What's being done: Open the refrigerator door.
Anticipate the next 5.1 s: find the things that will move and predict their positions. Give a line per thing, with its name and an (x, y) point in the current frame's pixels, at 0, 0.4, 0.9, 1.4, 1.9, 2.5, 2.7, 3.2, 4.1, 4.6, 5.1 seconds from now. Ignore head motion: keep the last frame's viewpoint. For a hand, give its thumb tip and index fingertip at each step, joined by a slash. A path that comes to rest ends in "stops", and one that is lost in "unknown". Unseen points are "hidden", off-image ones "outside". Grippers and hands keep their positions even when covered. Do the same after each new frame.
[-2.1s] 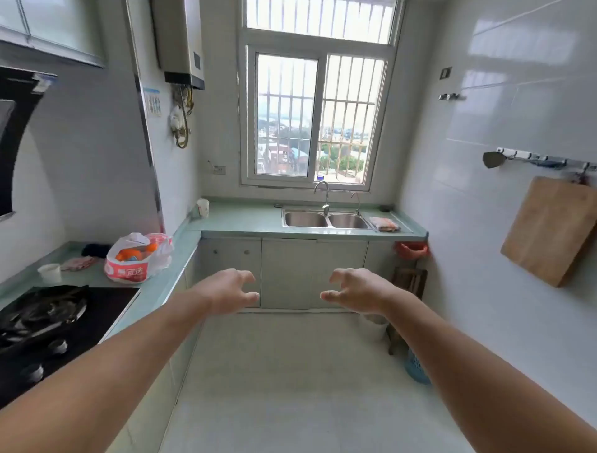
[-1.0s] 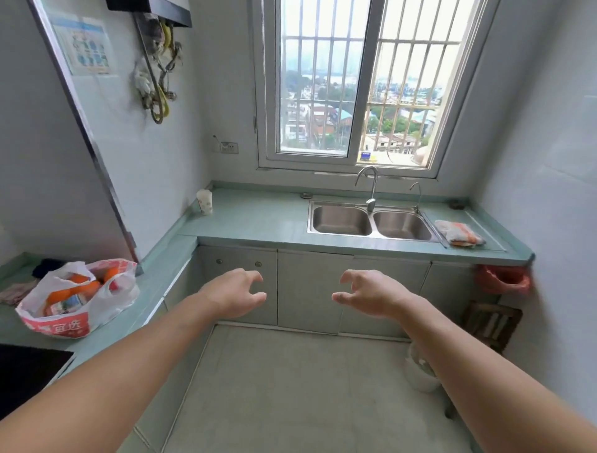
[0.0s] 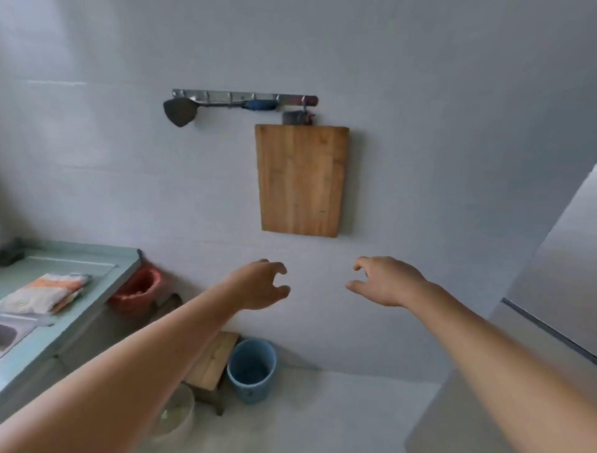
upper refrigerator door: (564, 276) (564, 276) outside outside outside outside outside outside hidden hidden hidden
left hand: (290, 287)/(286, 270) (417, 253)/(415, 241) (504, 240)/(510, 226) (565, 234)/(565, 227) (557, 238)/(554, 231) (547, 285)/(539, 280) (560, 320)/(571, 315) outside unknown
right hand: (345, 281)/(353, 266) (467, 251)/(479, 244) (519, 213)/(536, 201) (583, 168)/outside (554, 170)/outside outside outside unknown

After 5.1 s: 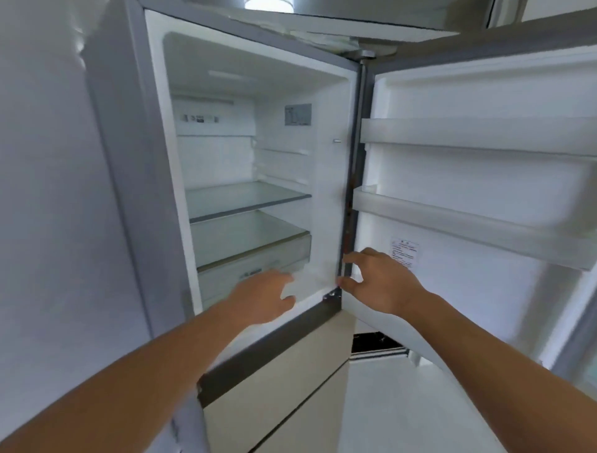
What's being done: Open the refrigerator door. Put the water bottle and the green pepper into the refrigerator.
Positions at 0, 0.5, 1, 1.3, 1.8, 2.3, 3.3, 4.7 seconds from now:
left hand: (296, 293)/(293, 272) (292, 337)/(285, 314) outside/(529, 446) outside unknown
right hand: (337, 275)/(341, 257) (363, 334)/(369, 314) outside outside unknown

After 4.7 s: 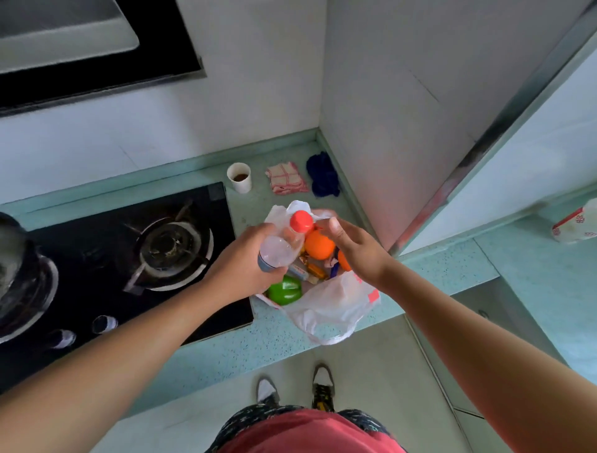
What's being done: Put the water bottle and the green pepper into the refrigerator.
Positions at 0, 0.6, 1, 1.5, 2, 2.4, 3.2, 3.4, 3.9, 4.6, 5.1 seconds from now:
water bottle with red cap: (280, 248) (231, 254) (232, 264) (220, 266) (208, 286) (144, 402) hidden hidden hidden hidden hidden
green bell pepper: (285, 290) (285, 290) (270, 290) (280, 274) (277, 284) (223, 335) hidden hidden hidden hidden hidden
left hand: (286, 269)/(282, 232) (247, 260)/(228, 223) (249, 269)/(232, 234) (235, 273)/(218, 236) (227, 294)/(207, 252) (176, 390)/(121, 371) unknown
right hand: (328, 221)/(311, 228) (294, 275)/(291, 243) (277, 296)/(262, 268) (273, 293)/(269, 251) (251, 306)/(261, 256) (209, 369)/(194, 312) unknown

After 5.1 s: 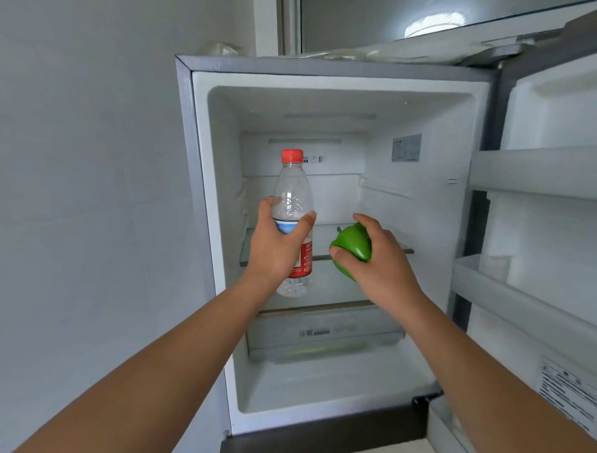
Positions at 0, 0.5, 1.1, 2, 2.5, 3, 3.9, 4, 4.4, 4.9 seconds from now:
water bottle with red cap: (293, 225) (286, 197) (268, 199) stops
green bell pepper: (353, 248) (336, 221) (316, 215) (340, 259) (352, 317) (352, 320) (349, 307) (348, 308) (348, 312) (313, 340)
clear refrigerator drawer: (322, 332) (322, 332) (322, 332) (322, 332) (322, 332) (321, 332) (332, 376) stops
left hand: (311, 212)/(288, 200) (300, 187)/(279, 182) (279, 202)/(254, 191) (304, 267)/(293, 247) (312, 347)/(305, 348) (302, 352)/(304, 347) (315, 408)/(318, 405) (323, 411)/(326, 412) (306, 331)/(302, 315) (297, 315)/(293, 307)
right hand: (334, 247)/(356, 212) (323, 223)/(338, 198) (303, 220)/(319, 200) (328, 272)/(337, 240) (345, 334)/(343, 296) (346, 338)/(344, 300) (340, 323)/(341, 285) (338, 324)/(339, 284) (338, 327)/(336, 286) (306, 354)/(307, 325)

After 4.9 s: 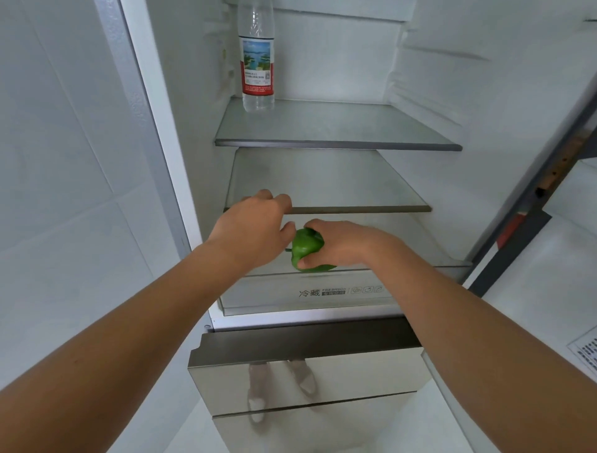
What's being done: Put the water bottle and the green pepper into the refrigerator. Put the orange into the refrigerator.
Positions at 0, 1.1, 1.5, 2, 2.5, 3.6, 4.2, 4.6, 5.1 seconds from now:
green bell pepper: (310, 249) (274, 244) (271, 247) (271, 247) (271, 247) hidden hidden hidden hidden
left hand: (293, 220)/(287, 208) (258, 235)/(252, 227) (268, 242)/(261, 226) (294, 265)/(290, 237) outside/(364, 389) unknown
right hand: (299, 264)/(304, 229) (280, 231)/(291, 230) (295, 234)/(304, 217) (359, 278)/(369, 241) outside/(476, 439) unknown

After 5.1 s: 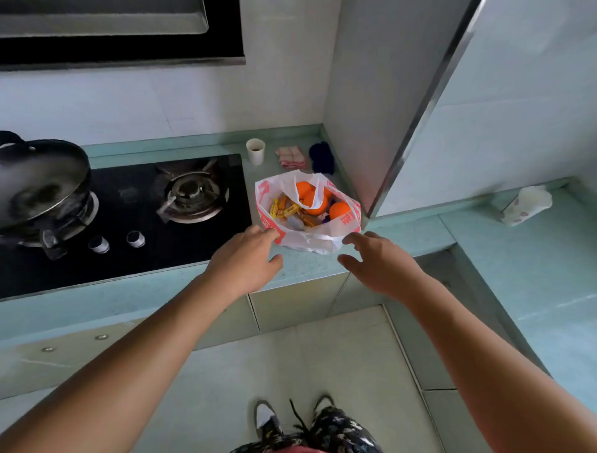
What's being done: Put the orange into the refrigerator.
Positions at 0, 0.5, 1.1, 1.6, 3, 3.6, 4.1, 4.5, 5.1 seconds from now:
orange: (314, 202) (314, 202) (317, 195) (316, 208) (279, 202) (275, 204) (271, 203) (264, 187) (212, 209)
orange: (304, 189) (304, 189) (304, 189) (304, 189) (303, 184) (305, 190) (306, 192) (307, 181) (253, 175)
left hand: (282, 252)/(280, 232) (286, 208)/(285, 210) (306, 193)/(315, 178) (316, 197)/(328, 185) (286, 204)/(278, 182) (285, 205)/(275, 184) (278, 205)/(272, 180) (273, 188)/(267, 164) (231, 203)/(201, 182)
right hand: (338, 254)/(343, 238) (326, 214)/(326, 207) (326, 181)/(321, 165) (329, 175)/(323, 162) (295, 188)/(294, 190) (295, 187)/(299, 183) (293, 195)/(304, 182) (292, 186)/(299, 163) (247, 189)/(239, 157)

